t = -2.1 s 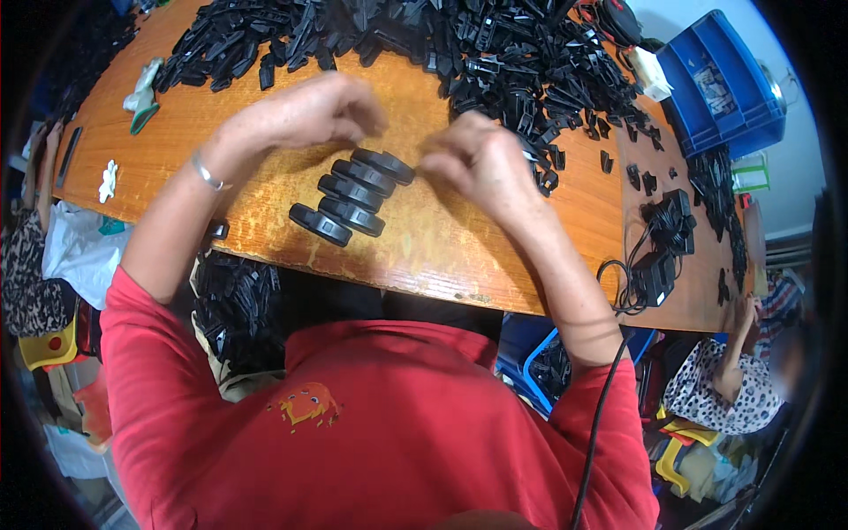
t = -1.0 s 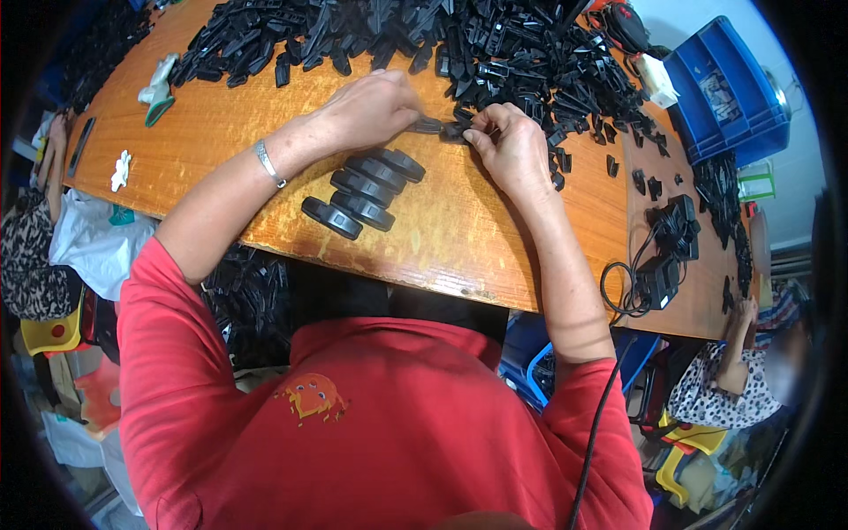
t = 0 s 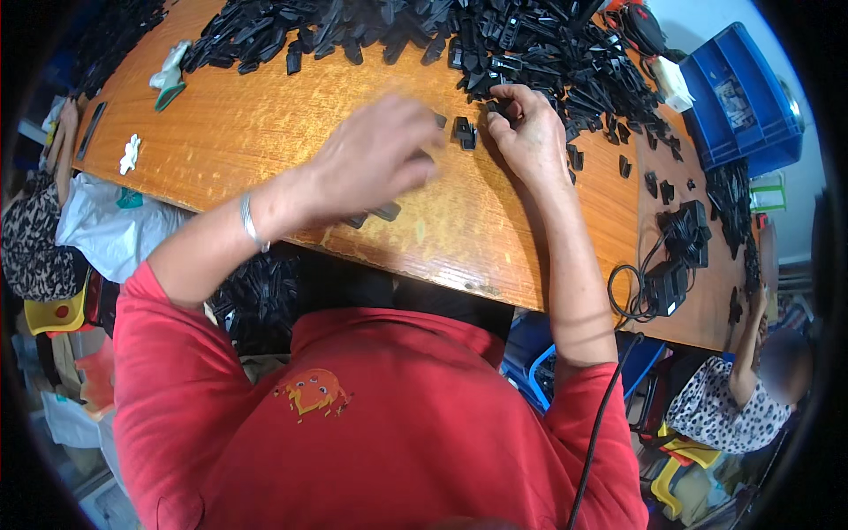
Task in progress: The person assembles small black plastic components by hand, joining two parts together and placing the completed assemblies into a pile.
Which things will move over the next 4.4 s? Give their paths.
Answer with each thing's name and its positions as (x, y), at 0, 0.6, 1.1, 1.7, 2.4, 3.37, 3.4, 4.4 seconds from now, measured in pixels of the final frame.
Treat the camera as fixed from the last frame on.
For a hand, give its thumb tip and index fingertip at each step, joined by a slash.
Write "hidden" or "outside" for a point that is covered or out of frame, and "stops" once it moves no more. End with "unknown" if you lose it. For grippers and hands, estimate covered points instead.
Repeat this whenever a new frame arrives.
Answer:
long black plastic clip body: (435, 119) (435, 119) (410, 123) (405, 121) (409, 127) (422, 140) (423, 138) (434, 161)
small black plastic lever: (464, 132) (454, 119) (454, 117) (431, 121) (432, 129) (445, 141) (447, 139) (456, 164)
left hand: (426, 167)/(429, 144) (344, 142)/(343, 123) (395, 129)/(395, 112) (397, 128)/(395, 115) (402, 131)/(398, 121) (413, 145)/(406, 130) (412, 144)/(406, 130) (426, 165)/(427, 149)
right hand: (493, 118)/(498, 96) (449, 129)/(458, 107) (458, 130)/(464, 112) (439, 132)/(437, 116) (435, 143)/(442, 128) (441, 155)/(456, 141) (440, 155)/(455, 140) (444, 179)/(468, 163)

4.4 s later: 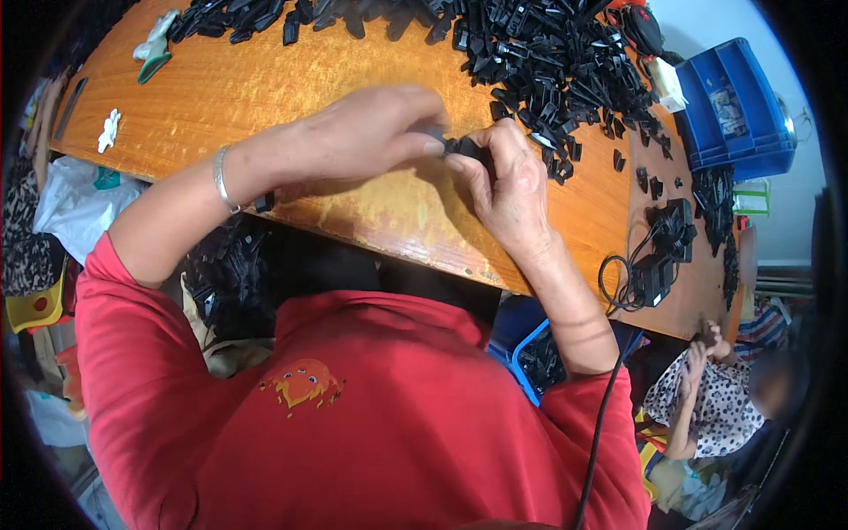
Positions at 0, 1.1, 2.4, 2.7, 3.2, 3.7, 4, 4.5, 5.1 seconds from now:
long black plastic clip body: (448, 143) (429, 180) (331, 162) stops
long black plastic clip body: hidden hidden hidden hidden hidden hidden hidden (414, 143) (404, 179)
long black plastic clip body: hidden hidden hidden hidden (445, 85) (439, 103) stops
small black plastic lever: (464, 147) (436, 177) hidden hidden hidden hidden hidden hidden hidden
small black plastic lever: hidden (505, 184) (506, 109) (497, 116) (482, 128) (468, 136) (453, 165) (453, 175) (437, 158)
left hand: (434, 147)/(434, 130) (416, 184)/(421, 169) (330, 111)/(345, 93) (454, 38)/(472, 29) (431, 91)/(447, 73) (412, 105)/(436, 86) (400, 115)/(414, 94) (399, 137)/(392, 120) (389, 163)/(388, 139)
right hand: (449, 162)/(475, 147) (479, 195)/(502, 173) (483, 124)/(498, 113) (500, 124)/(508, 116) (479, 135)/(485, 119) (477, 135)/(488, 116) (445, 171)/(460, 164) (462, 184)/(450, 170) (438, 178)/(443, 158)

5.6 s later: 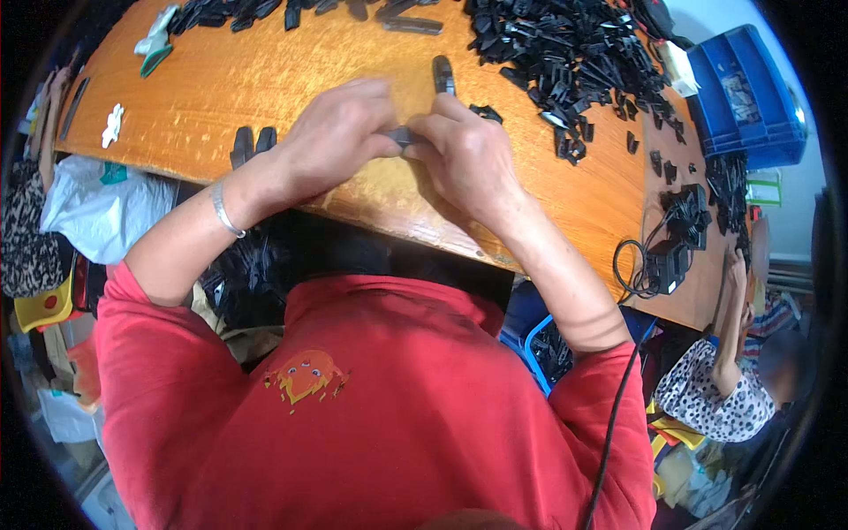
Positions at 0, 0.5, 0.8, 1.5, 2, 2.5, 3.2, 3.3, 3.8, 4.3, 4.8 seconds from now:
long black plastic clip body: (401, 136) (317, 117) (269, 110) stops
long black plastic clip body: (444, 77) (450, 89) (443, 112) (429, 108) (391, 133) stops
long black plastic clip body: (413, 25) (413, 25) (413, 25) (413, 25) (413, 25) (424, 46) (417, 85) (425, 85) (415, 87) (394, 115) (394, 115)
long black plastic clip body: hidden hidden hidden hidden hidden hidden hidden hidden (391, 2) (399, 0) (408, 30)
small black plastic lever: (486, 114) (486, 116) (483, 135) (454, 106) hidden hidden hidden hidden hidden hidden hidden
small black plastic lever: hidden hidden hidden hidden hidden (480, 75) (480, 103) (473, 95) (434, 89) hidden hidden
small black plastic lever: hidden hidden hidden hidden hidden hidden hidden hidden hidden (467, 30) (459, 62)
left hand: (394, 146)/(389, 130) (431, 93)/(451, 71) (430, 118)/(432, 96) (411, 109)/(403, 94) (378, 89)/(388, 70) (418, 49)/(406, 38) (416, 72)/(425, 61) (406, 79)/(412, 61) (400, 96)/(396, 78) (385, 12)/(380, 1) (399, 33)/(405, 22)
right hand: (410, 149)/(416, 140) (493, 127)/(489, 111) (490, 149)/(491, 135) (455, 123)/(462, 103) (468, 76)/(475, 66) (469, 85)/(488, 70) (475, 124)/(489, 104) (471, 113)/(482, 95) (429, 105)/(433, 86) (489, 47)/(473, 27) (459, 70)/(451, 49)

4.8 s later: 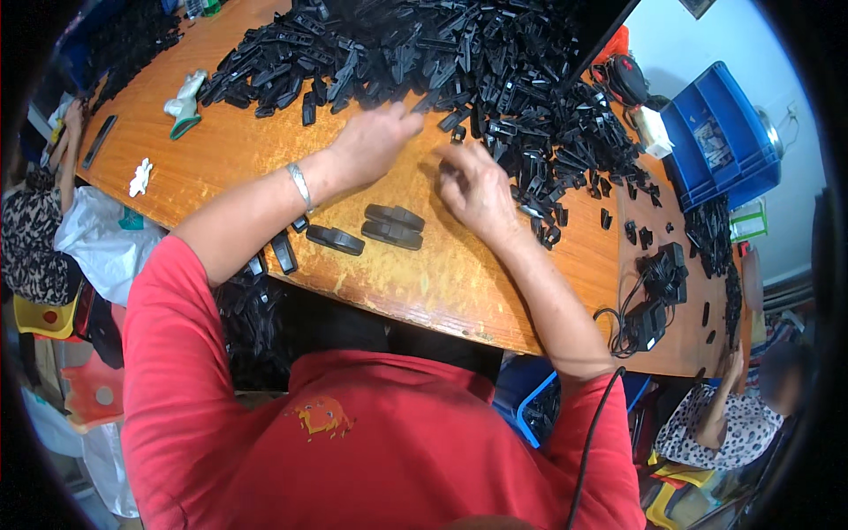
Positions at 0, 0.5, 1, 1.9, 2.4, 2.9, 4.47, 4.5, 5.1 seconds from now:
long black plastic clip body: (405, 137) (414, 179) (419, 180) (396, 206) stops
long black plastic clip body: hidden hidden hidden hidden (409, 157) (410, 168) (401, 200) stops
small black plastic lever: (448, 167) (458, 197) (441, 178) hidden hidden hidden hidden hidden hidden
small black plastic lever: hidden hidden hidden (450, 125) (459, 185) (429, 166) hidden hidden hidden
small black plastic lever: hidden hidden hidden hidden hidden hidden (464, 179) (460, 180) (442, 167)
left hand: (398, 137)/(404, 128) (413, 159)/(417, 154) (402, 183)/(400, 167) (433, 113)/(420, 103) (412, 164)/(413, 149) (395, 172)/(394, 159) (413, 155)/(410, 145) (409, 160)/(407, 148) (405, 165)/(402, 154)
right hand: (448, 175)/(441, 156) (464, 204)/(467, 197) (447, 192)/(447, 176) (455, 146)/(459, 138) (457, 192)/(460, 182) (426, 180)/(436, 164) (461, 186)/(469, 168) (455, 191)/(465, 173) (442, 177)/(446, 163)

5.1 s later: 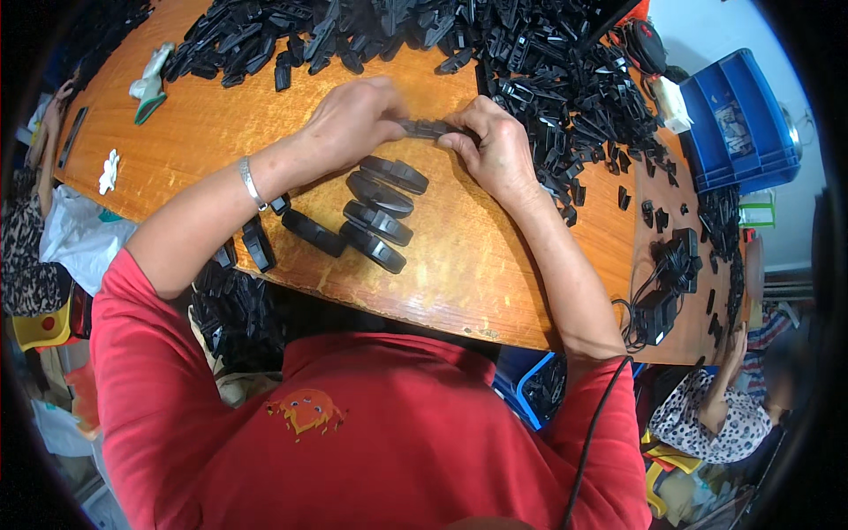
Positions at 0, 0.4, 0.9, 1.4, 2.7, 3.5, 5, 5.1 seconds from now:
long black plastic clip body: (372, 248) (372, 248) (372, 248) (372, 248) (372, 248) (314, 302) hidden hidden
long black plastic clip body: (378, 223) (378, 223) (378, 223) (378, 223) (378, 223) (313, 274) hidden hidden
long black plastic clip body: (379, 193) (379, 193) (379, 193) (379, 193) (379, 193) (321, 243) hidden hidden
long black plastic clip body: (394, 175) (394, 175) (394, 175) (394, 175) (394, 175) (343, 193) hidden hidden
long black plastic clip body: (419, 129) (418, 125) (403, 156) (403, 156) (403, 156) (339, 182) hidden hidden
long black plastic clip body: hidden hidden (458, 59) (439, 71) (429, 122) (341, 163) hidden hidden
small black plastic lever: hidden hidden (480, 126) (446, 144) (443, 119) hidden hidden hidden
left hand: (399, 128)/(395, 115) (397, 123)/(393, 111) (431, 94)/(435, 75) (434, 78)/(419, 68) (413, 127)/(411, 111) (337, 248)/(332, 156) (231, 396)/(210, 390) (253, 384)/(242, 386)
right hand: (443, 142)/(449, 126) (437, 135)/(443, 118) (472, 142)/(479, 120) (444, 152)/(452, 146) (440, 138)/(447, 119) (351, 181)/(359, 138) (326, 250)/(318, 227) (327, 249)/(321, 224)

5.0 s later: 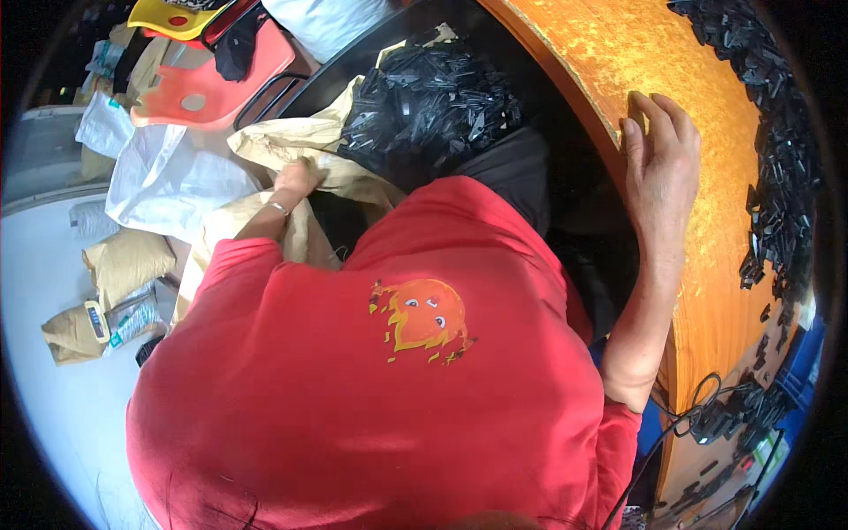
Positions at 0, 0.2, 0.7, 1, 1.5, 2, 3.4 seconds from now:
large tan paper sack: (318, 143) (318, 145) (316, 150) (317, 148) (301, 143) (304, 138) (261, 105)
left hand: (324, 179)/(306, 159) (355, 185)/(339, 180) (363, 176)/(366, 186) (365, 146)/(360, 164) (352, 178)/(343, 174) (287, 153)/(289, 155) (142, 71)/(150, 60)

